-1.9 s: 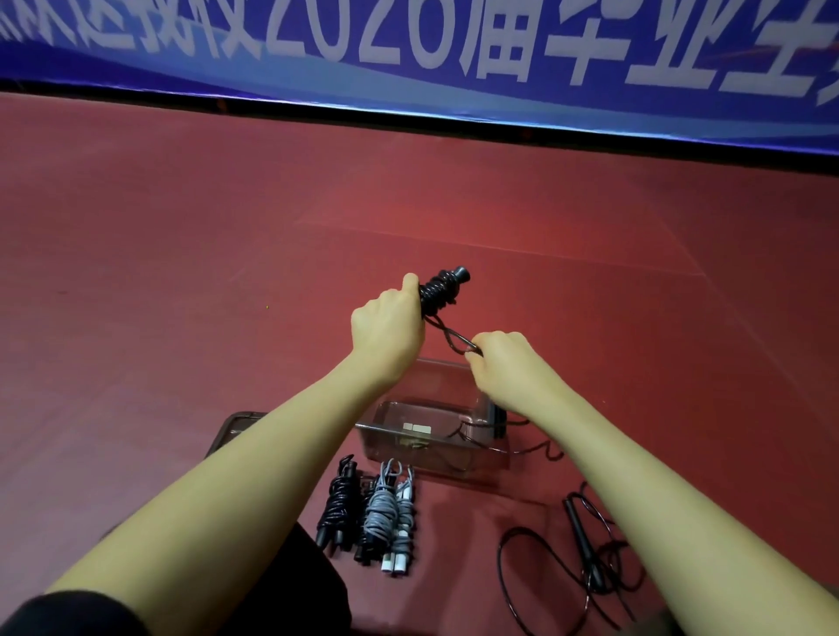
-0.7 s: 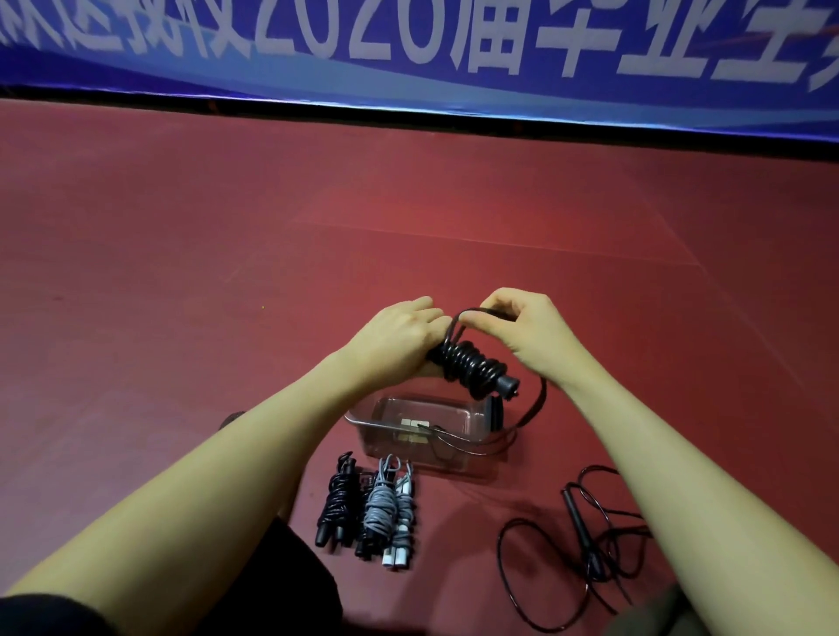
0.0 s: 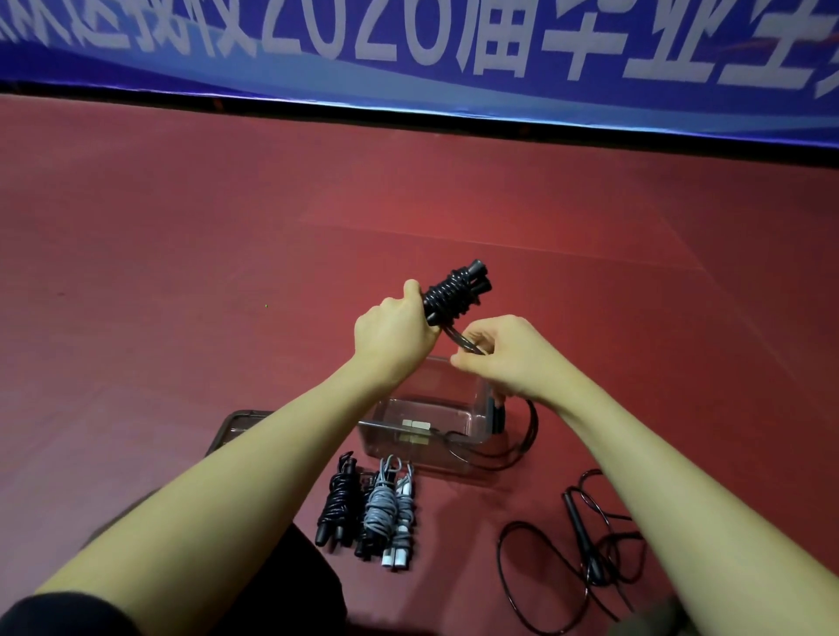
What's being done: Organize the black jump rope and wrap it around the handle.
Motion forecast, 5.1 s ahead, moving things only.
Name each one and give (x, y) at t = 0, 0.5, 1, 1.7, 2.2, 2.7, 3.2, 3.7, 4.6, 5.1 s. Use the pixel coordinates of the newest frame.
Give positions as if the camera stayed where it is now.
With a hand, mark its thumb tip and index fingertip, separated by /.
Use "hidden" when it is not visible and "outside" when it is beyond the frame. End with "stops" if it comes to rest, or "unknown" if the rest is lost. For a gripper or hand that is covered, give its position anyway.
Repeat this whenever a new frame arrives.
black jump rope: (434, 307) (447, 360) (457, 376) (436, 310) (435, 349) (463, 370) (464, 309) (428, 323) (463, 323) (451, 316)
left hand: (433, 307)/(409, 293) (442, 346)/(430, 338) (438, 378)/(431, 369) (429, 311)/(411, 286) (417, 337)/(414, 335) (447, 350)/(440, 359) (465, 308)/(452, 282) (398, 319)/(401, 298) (429, 306)/(428, 286) (454, 328)/(456, 291)
right hand: (454, 354)/(474, 365) (488, 318)/(463, 316) (475, 315)/(478, 339) (445, 371)/(469, 376) (472, 330)/(457, 320) (474, 314)/(497, 330) (461, 339)/(472, 338) (440, 337)/(445, 338) (472, 297)/(468, 288) (469, 314)/(453, 300)

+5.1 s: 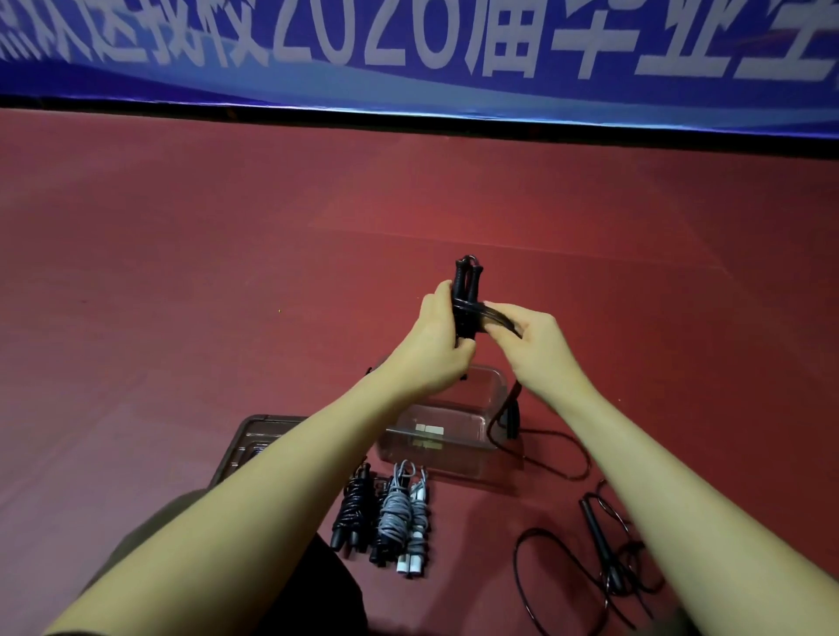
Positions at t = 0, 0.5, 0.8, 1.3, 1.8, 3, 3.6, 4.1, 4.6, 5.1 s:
black jump rope: (465, 321) (429, 309) (444, 314) (463, 408) (462, 374) (474, 326) (466, 333) (462, 316) (444, 321) (464, 322)
left hand: (468, 334)/(469, 296) (432, 322)/(421, 301) (441, 337)/(441, 312) (447, 413)/(462, 402) (448, 378)/(455, 343) (480, 330)/(465, 274) (502, 331)/(464, 303) (466, 326)/(453, 275) (464, 341)/(442, 302) (489, 323)/(456, 294)
right hand: (484, 320)/(466, 305) (478, 321)/(472, 336) (464, 347)/(475, 372) (475, 359)/(496, 366) (495, 363)/(507, 359) (472, 312)/(485, 331) (468, 311)/(471, 321) (464, 318)/(469, 324) (470, 345)/(492, 348) (490, 312)/(477, 301)

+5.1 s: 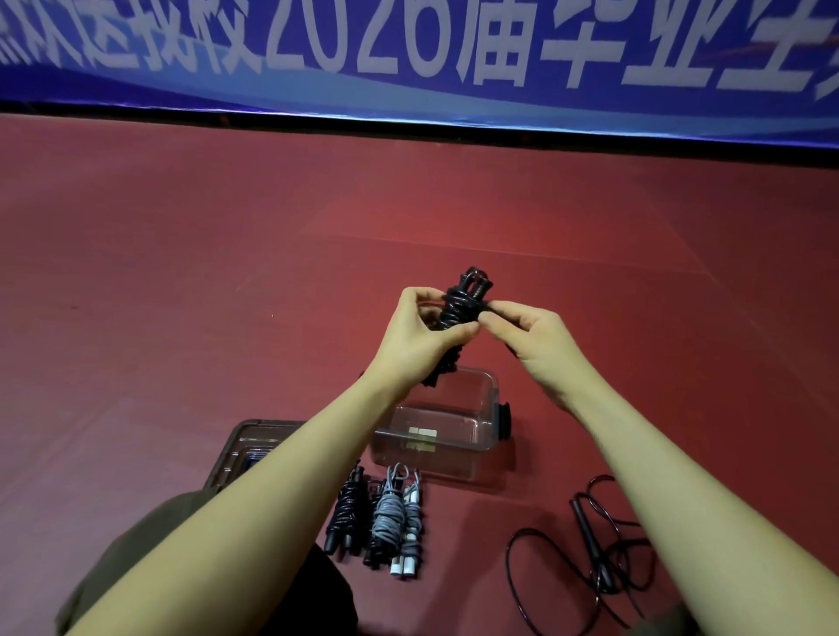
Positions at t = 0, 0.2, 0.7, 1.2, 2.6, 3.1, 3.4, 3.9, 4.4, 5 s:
black jump rope: (455, 324) (460, 321) (453, 315) (470, 315) (472, 319) (479, 312) (475, 311) (459, 314) (449, 311) (484, 322)
left hand: (479, 325)/(446, 298) (480, 318)/(459, 288) (453, 319)/(441, 288) (497, 317)/(464, 278) (492, 310)/(467, 291) (490, 330)/(473, 247) (470, 328)/(481, 252) (457, 322)/(451, 286) (460, 316)/(450, 289) (513, 321)/(472, 285)
right hand: (479, 314)/(467, 304) (480, 311)/(480, 311) (469, 302)/(456, 306) (487, 291)/(482, 287) (494, 303)/(487, 291) (486, 297)/(500, 297) (493, 303)/(489, 295) (482, 301)/(466, 299) (475, 309)/(476, 315) (512, 298)/(498, 298)

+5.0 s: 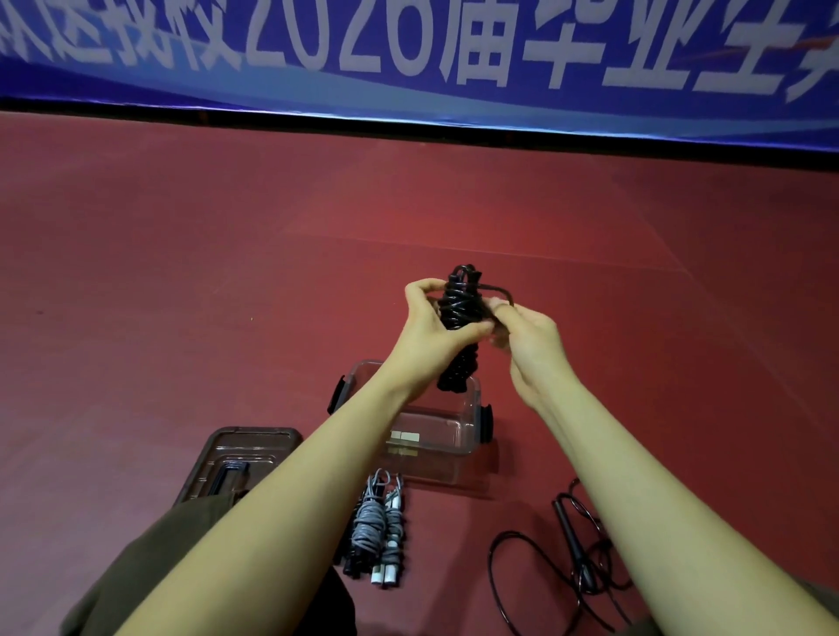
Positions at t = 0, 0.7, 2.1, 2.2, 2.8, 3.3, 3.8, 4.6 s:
black jump rope: (459, 327) (445, 315) (452, 329) (450, 331) (452, 335) (454, 338) (460, 351) (454, 326)
left hand: (488, 325)/(447, 288) (466, 324)/(440, 282) (469, 342)/(467, 266) (467, 345)/(475, 304) (466, 349)/(470, 315) (468, 355)/(476, 314) (473, 309)/(482, 313) (492, 293)/(471, 314)
right hand: (488, 301)/(473, 301) (460, 307)/(451, 301) (478, 298)/(473, 289) (473, 295)/(472, 294) (489, 298)/(477, 288) (479, 297)/(477, 300) (483, 297)/(481, 302) (485, 297)/(484, 293)

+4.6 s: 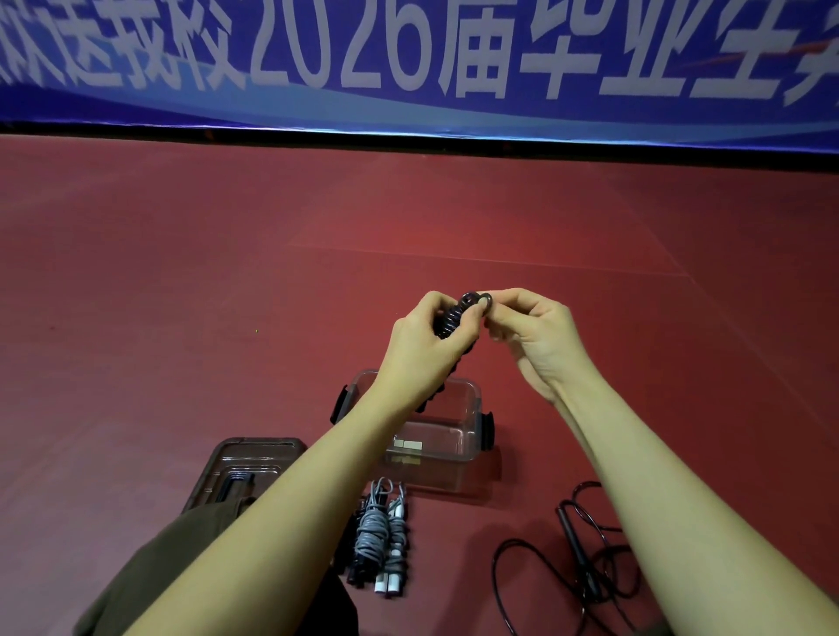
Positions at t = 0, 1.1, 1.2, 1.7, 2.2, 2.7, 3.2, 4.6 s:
black jump rope: (448, 334) (460, 330) (461, 331) (457, 317) (463, 330) (453, 320) (454, 346) (452, 344)
left hand: (484, 302)/(464, 323) (494, 313)/(471, 312) (496, 311)/(471, 312) (492, 294)/(461, 308) (485, 312)/(461, 311) (485, 302)/(451, 315) (504, 347)/(455, 316) (476, 356)/(480, 315)
right hand: (478, 306)/(477, 302) (480, 290)/(486, 295) (480, 290)/(488, 296) (488, 288)/(487, 287) (484, 303)/(486, 299) (486, 298)/(483, 296) (480, 313)/(478, 298) (491, 330)/(483, 312)

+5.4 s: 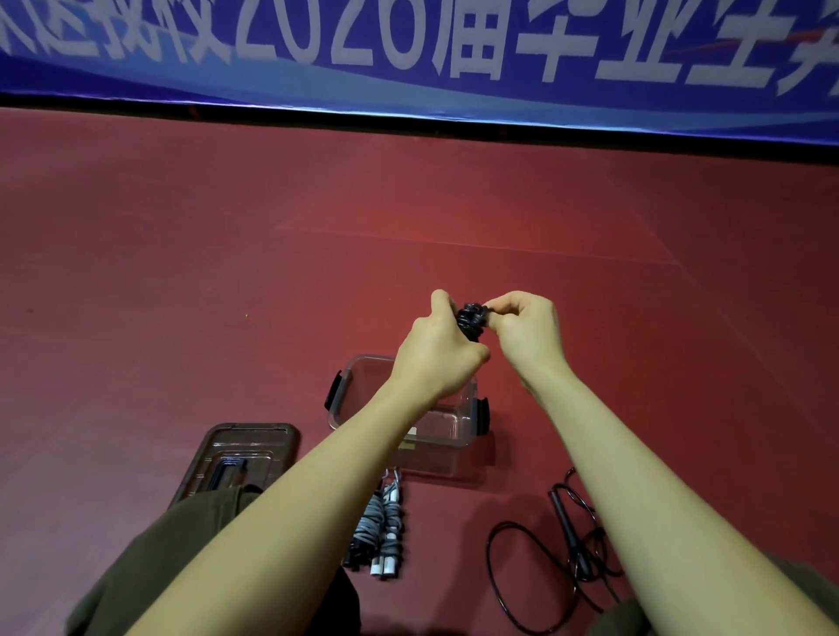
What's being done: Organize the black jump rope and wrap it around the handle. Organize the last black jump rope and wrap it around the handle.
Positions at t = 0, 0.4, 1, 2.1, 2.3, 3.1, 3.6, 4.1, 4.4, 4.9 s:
black jump rope: (465, 329) (458, 339) (364, 464) (335, 510) stops
black jump rope: (573, 551) (573, 551) (573, 551) (573, 551) (573, 551) (626, 532) (592, 503) (556, 496) (535, 505) (444, 465)
left hand: (477, 347)/(456, 318) (471, 339)/(467, 322) (386, 437)/(373, 428) (376, 478)/(372, 485) (427, 482)/(426, 489) (565, 547)/(552, 544) (534, 419)/(533, 423) (532, 280)/(530, 280) (518, 361)/(505, 323) (467, 289)/(459, 321)
right hand: (482, 318)/(477, 311) (479, 324)/(469, 315) (395, 445)/(380, 434) (406, 483)/(391, 481) (466, 483)/(451, 478) (573, 534)/(567, 530) (552, 452)/(548, 450) (531, 363)/(542, 387) (536, 274)/(523, 293) (458, 373)/(452, 360)

